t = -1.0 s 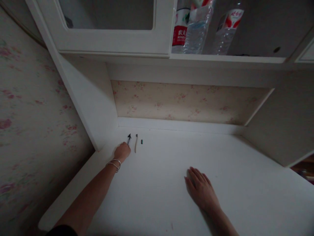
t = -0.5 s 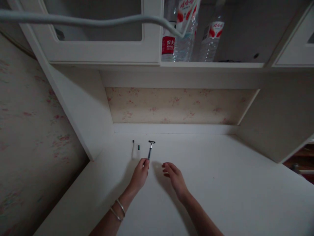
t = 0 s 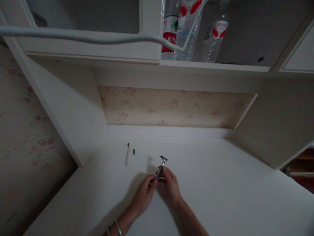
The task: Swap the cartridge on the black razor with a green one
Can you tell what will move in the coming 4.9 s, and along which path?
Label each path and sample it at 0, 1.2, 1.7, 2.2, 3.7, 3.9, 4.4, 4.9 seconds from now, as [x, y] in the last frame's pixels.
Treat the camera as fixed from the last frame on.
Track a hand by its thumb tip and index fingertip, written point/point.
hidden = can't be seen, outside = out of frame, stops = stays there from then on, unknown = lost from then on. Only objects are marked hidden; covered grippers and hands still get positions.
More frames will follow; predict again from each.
black razor handle: [160, 169] [152, 192] [156, 190] [157, 189] [171, 171] [172, 173] [171, 173] [170, 175]
green-striped razor cartridge: [164, 158] [151, 172] [151, 173] [151, 173] [150, 172] [152, 176] stops
left hand: [159, 182]/[159, 182] [147, 172]/[155, 177] [148, 176]/[154, 173] [148, 176]/[154, 172] [151, 176]/[149, 170] [154, 182]/[150, 173] [155, 184]/[151, 173] [154, 185]/[151, 173]
right hand: [164, 168]/[158, 169] [153, 179]/[148, 188] [156, 177]/[150, 189] [156, 177]/[153, 191] [169, 171]/[169, 173] [170, 171]/[169, 175] [169, 169]/[169, 172] [164, 171]/[162, 172]

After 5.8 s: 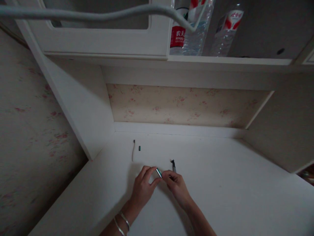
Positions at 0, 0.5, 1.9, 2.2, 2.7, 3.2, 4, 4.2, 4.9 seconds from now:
green-striped razor cartridge: [159, 173] [159, 175] [149, 164] [150, 165] [145, 159] [146, 160] [149, 160] [149, 160] [150, 162]
white toothbrush: [133, 150] [133, 150] hidden [140, 160] [157, 171] [149, 184] [152, 179] stops
left hand: [159, 178]/[157, 168] [154, 173]/[159, 170] [143, 166]/[145, 163] [145, 166]/[147, 164] [142, 163]/[142, 160] [143, 163]/[144, 160] [146, 165]/[146, 162] stops

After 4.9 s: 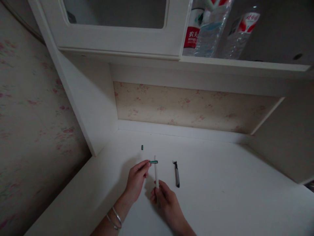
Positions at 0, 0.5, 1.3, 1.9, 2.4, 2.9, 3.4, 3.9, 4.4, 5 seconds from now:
right hand: [157, 186]/[153, 186] [155, 188]/[153, 194] stops

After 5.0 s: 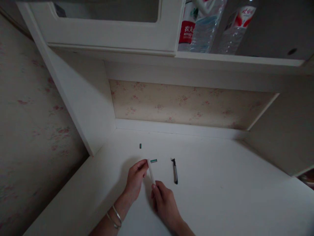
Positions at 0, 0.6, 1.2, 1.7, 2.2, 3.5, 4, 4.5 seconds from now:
green-striped razor cartridge: [153, 161] [152, 160] [153, 161] [153, 160] [152, 160] [156, 164] [162, 172] [181, 167]
white toothbrush: [153, 181] [159, 178] [157, 179] [153, 181] [160, 178] [212, 171] [216, 176] [216, 176]
left hand: [149, 163]/[150, 162] [149, 163]/[150, 162] [149, 163]/[151, 162] [149, 163]/[150, 162] [149, 163]/[150, 162] [153, 165]/[153, 163] [159, 171]/[159, 169] [159, 171]/[160, 170]
right hand: [156, 182]/[154, 192] [157, 181]/[155, 192] [156, 181]/[154, 192] [155, 182]/[153, 193] [158, 181]/[155, 189] [209, 174]/[210, 167] [167, 177]/[164, 170] [184, 172]/[182, 170]

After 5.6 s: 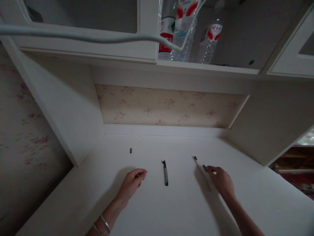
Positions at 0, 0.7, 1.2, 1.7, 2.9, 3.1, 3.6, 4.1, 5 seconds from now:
black razor handle: [165, 173] [167, 169] [166, 168] [163, 170] [154, 184] [155, 184] [156, 185] [157, 184] [162, 186]
small green razor cartridge: [131, 151] [131, 150] [133, 152] [142, 158] [147, 167] [148, 168] [149, 170] [149, 170] [149, 173]
left hand: [147, 173]/[148, 173] [131, 153]/[132, 146] [134, 155]/[133, 148] [139, 160]/[140, 156] [142, 169]/[144, 166] [143, 170]/[146, 165] [145, 173]/[148, 166] [146, 176]/[149, 168] [146, 177]/[150, 169]
right hand: [207, 168]/[206, 168] [163, 169]/[168, 163] [166, 170]/[166, 163] [162, 162]/[159, 161] [153, 175]/[150, 184] [153, 175]/[151, 184] [154, 176]/[151, 186] [153, 176]/[150, 187] [154, 175]/[153, 189]

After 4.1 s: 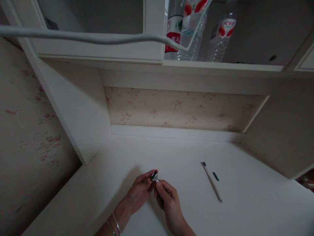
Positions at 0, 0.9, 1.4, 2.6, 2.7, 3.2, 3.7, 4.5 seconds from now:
black razor handle: [160, 195] [163, 197] [164, 201] [157, 198] [157, 198] [156, 199] [159, 203] [157, 203]
left hand: [150, 180]/[153, 172] [151, 182]/[154, 173] [151, 186]/[158, 180] [147, 180]/[150, 176] [147, 180]/[150, 176] [149, 182]/[153, 176] [148, 185]/[150, 183] [148, 181]/[153, 179]

